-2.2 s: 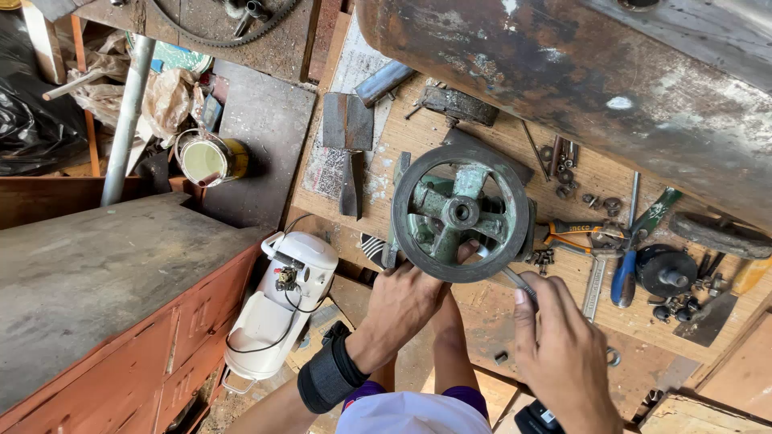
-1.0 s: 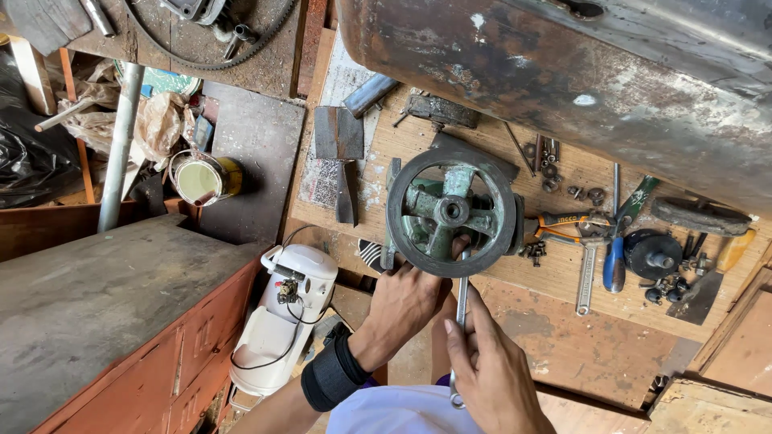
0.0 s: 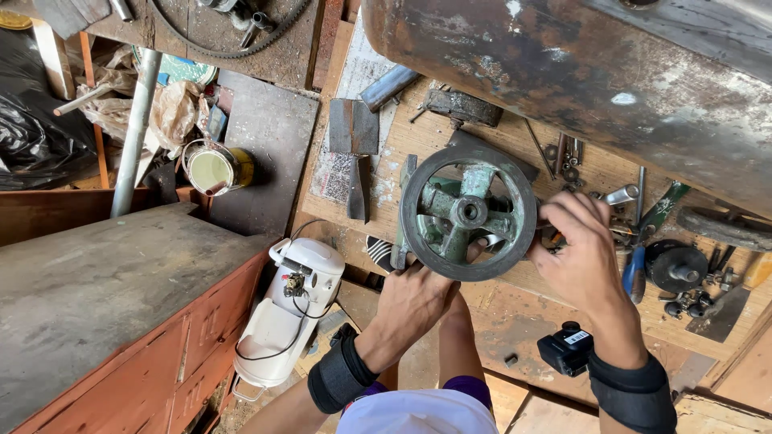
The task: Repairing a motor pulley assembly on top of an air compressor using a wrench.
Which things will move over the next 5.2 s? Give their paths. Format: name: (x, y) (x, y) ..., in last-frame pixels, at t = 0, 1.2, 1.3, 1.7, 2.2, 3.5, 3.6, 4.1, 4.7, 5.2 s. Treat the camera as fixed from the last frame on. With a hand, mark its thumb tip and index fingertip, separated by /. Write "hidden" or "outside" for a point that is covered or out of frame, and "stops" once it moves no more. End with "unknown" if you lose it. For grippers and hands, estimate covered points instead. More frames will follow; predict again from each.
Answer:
silver combination wrench: (560, 218) (532, 313) (518, 318) (485, 308) (455, 327) (564, 270) (557, 274) (488, 302) (428, 310) (394, 283)
left hand: (454, 282)/(474, 244) (451, 279)/(477, 247) (456, 278)/(479, 242) (454, 284)/(465, 254) (449, 311)/(461, 290) (445, 260)/(449, 241) (450, 260)/(452, 244) (452, 270)/(454, 246) (405, 286)/(421, 267) (371, 299)/(391, 265)
right hand: (532, 243)/(540, 219) (514, 291)/(522, 283) (509, 300)/(515, 289) (482, 301)/(487, 294) (471, 294)/(469, 287) (534, 247)/(533, 245) (531, 252)/(532, 249) (489, 267)/(474, 269) (461, 273)/(438, 272) (409, 267)/(389, 270)

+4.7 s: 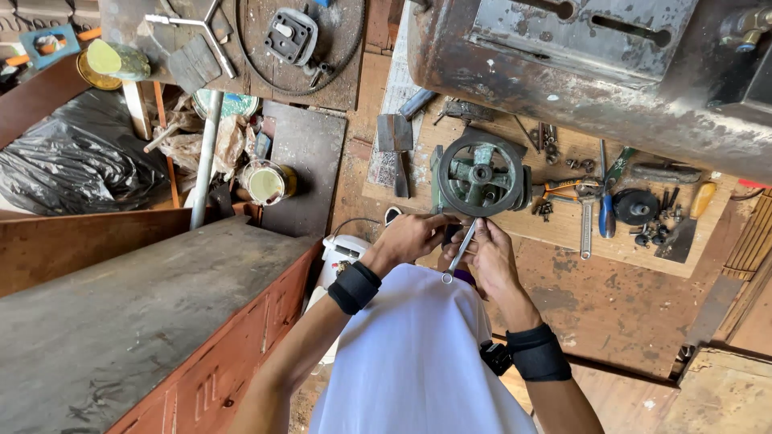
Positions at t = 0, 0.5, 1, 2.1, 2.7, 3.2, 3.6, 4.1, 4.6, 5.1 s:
silver combination wrench: (461, 250) (437, 232) (444, 239) (513, 225) (531, 182) (537, 197) (521, 219) (512, 225) (520, 218) (530, 185)
left hand: (444, 234)/(452, 221) (420, 248)/(432, 223) (424, 223)/(432, 213) (472, 241)/(473, 211) (464, 228)/(463, 212) (460, 226)/(468, 201) (462, 226)/(472, 198) (463, 224)/(472, 199) (459, 226)/(477, 194) (470, 230)/(474, 193)
right hand: (481, 220)/(465, 223) (446, 218)/(432, 225) (451, 223)/(437, 237) (510, 232)/(513, 236) (518, 192)/(523, 181) (529, 191)/(528, 189) (520, 214)/(519, 214) (513, 223)/(510, 224) (513, 213)/(512, 218) (528, 183)/(527, 183)

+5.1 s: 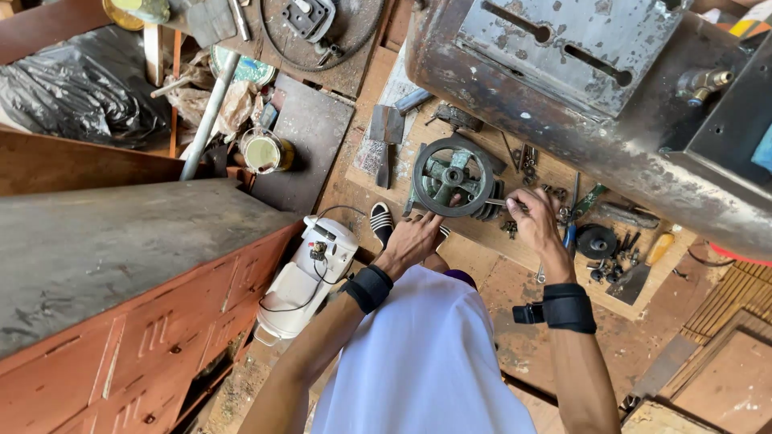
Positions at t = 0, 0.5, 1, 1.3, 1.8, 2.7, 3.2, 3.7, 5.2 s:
silver combination wrench: (509, 204) (507, 185) (509, 183) (516, 183) (512, 219) (469, 233) (432, 246) (414, 235) (498, 221)
left hand: (442, 235)/(452, 199) (442, 238)/(456, 202) (441, 235)/(456, 202) (443, 234)/(455, 204) (440, 232)/(451, 206) (431, 233)/(441, 209) (420, 229)/(427, 219) (417, 226)/(431, 216) (426, 223)/(433, 207)
right hand: (507, 201)/(507, 201) (497, 189)/(496, 184) (493, 182)/(492, 178) (500, 185)/(501, 186) (501, 214)/(502, 210) (466, 230)/(463, 232) (442, 224)/(435, 225) (435, 216)/(422, 215) (504, 222)/(500, 213)

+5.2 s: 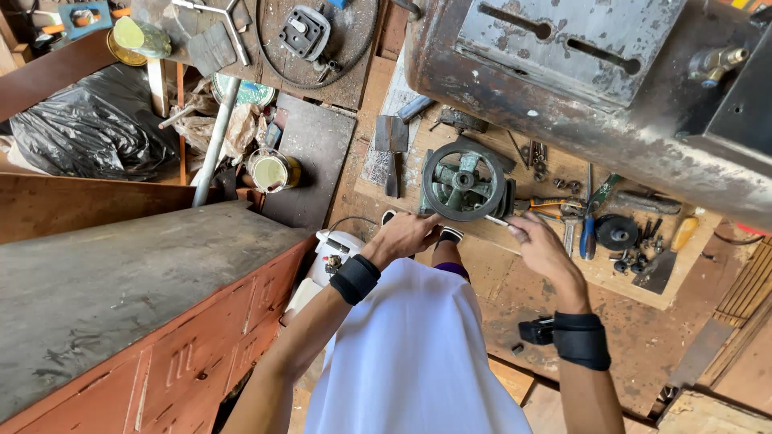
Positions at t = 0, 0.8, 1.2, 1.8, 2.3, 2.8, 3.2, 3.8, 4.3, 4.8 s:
silver combination wrench: (508, 225) (516, 178) (513, 175) (514, 177) (524, 194) (501, 231) (478, 241) (438, 255) (416, 241) (431, 252)
left hand: (436, 234)/(441, 218) (453, 242)/(460, 211) (455, 238)/(464, 206) (457, 239)/(458, 215) (449, 234)/(450, 219) (442, 229)/(450, 214) (441, 236)/(450, 212) (429, 230)/(425, 220) (423, 230)/(423, 206) (429, 226)/(425, 215)
right hand: (514, 226)/(509, 217) (506, 188)/(508, 187) (503, 186)/(504, 182) (504, 187)/(502, 176) (508, 200)/(510, 192) (494, 227)/(496, 221) (476, 232)/(478, 230) (449, 230)/(440, 233) (438, 220)/(427, 224) (445, 233)/(435, 231)

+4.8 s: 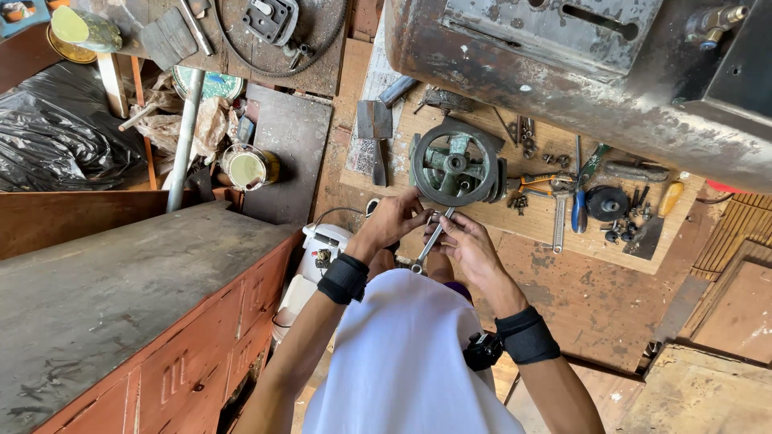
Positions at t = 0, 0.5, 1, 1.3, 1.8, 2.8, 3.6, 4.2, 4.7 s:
silver combination wrench: (432, 240) (493, 214) (518, 174) (510, 161) (509, 157) (512, 172) (510, 201) (486, 220) (457, 242)
left hand: (428, 214)/(423, 203) (432, 213)/(429, 204) (449, 231)/(444, 213) (452, 230)/(447, 209) (450, 227)/(447, 204) (447, 223)/(443, 205) (441, 217)/(445, 205) (444, 218)/(452, 194) (448, 228)/(451, 198)
right hand: (445, 219)/(434, 218) (493, 215)/(491, 224) (502, 178)/(503, 180) (498, 169)/(502, 171) (496, 164)/(494, 164) (497, 181)/(499, 170) (495, 203)/(502, 194) (483, 218)/(486, 208) (457, 219)/(449, 215)

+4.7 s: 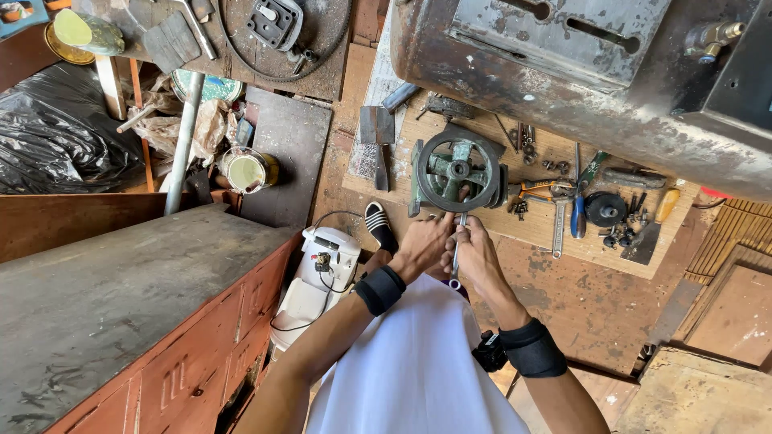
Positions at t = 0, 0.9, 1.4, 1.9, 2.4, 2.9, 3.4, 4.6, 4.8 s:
silver combination wrench: (458, 250) (448, 247) (513, 205) (518, 178) (514, 167) (511, 167) (520, 176) (426, 244) (423, 241)
left hand: (449, 235)/(452, 205) (445, 232)/(450, 212) (453, 231)/(447, 223) (461, 238)/(455, 217) (465, 240)/(456, 213) (460, 231)/(460, 195) (452, 230)/(453, 209) (410, 254)/(418, 206) (412, 243)/(416, 207)
right hand: (458, 226)/(450, 222) (453, 230)/(447, 228) (511, 204)/(512, 204) (499, 184)/(500, 188) (500, 176)/(501, 173) (498, 175)/(497, 154) (503, 178)/(506, 159) (440, 216)/(436, 217) (441, 217)/(440, 216)

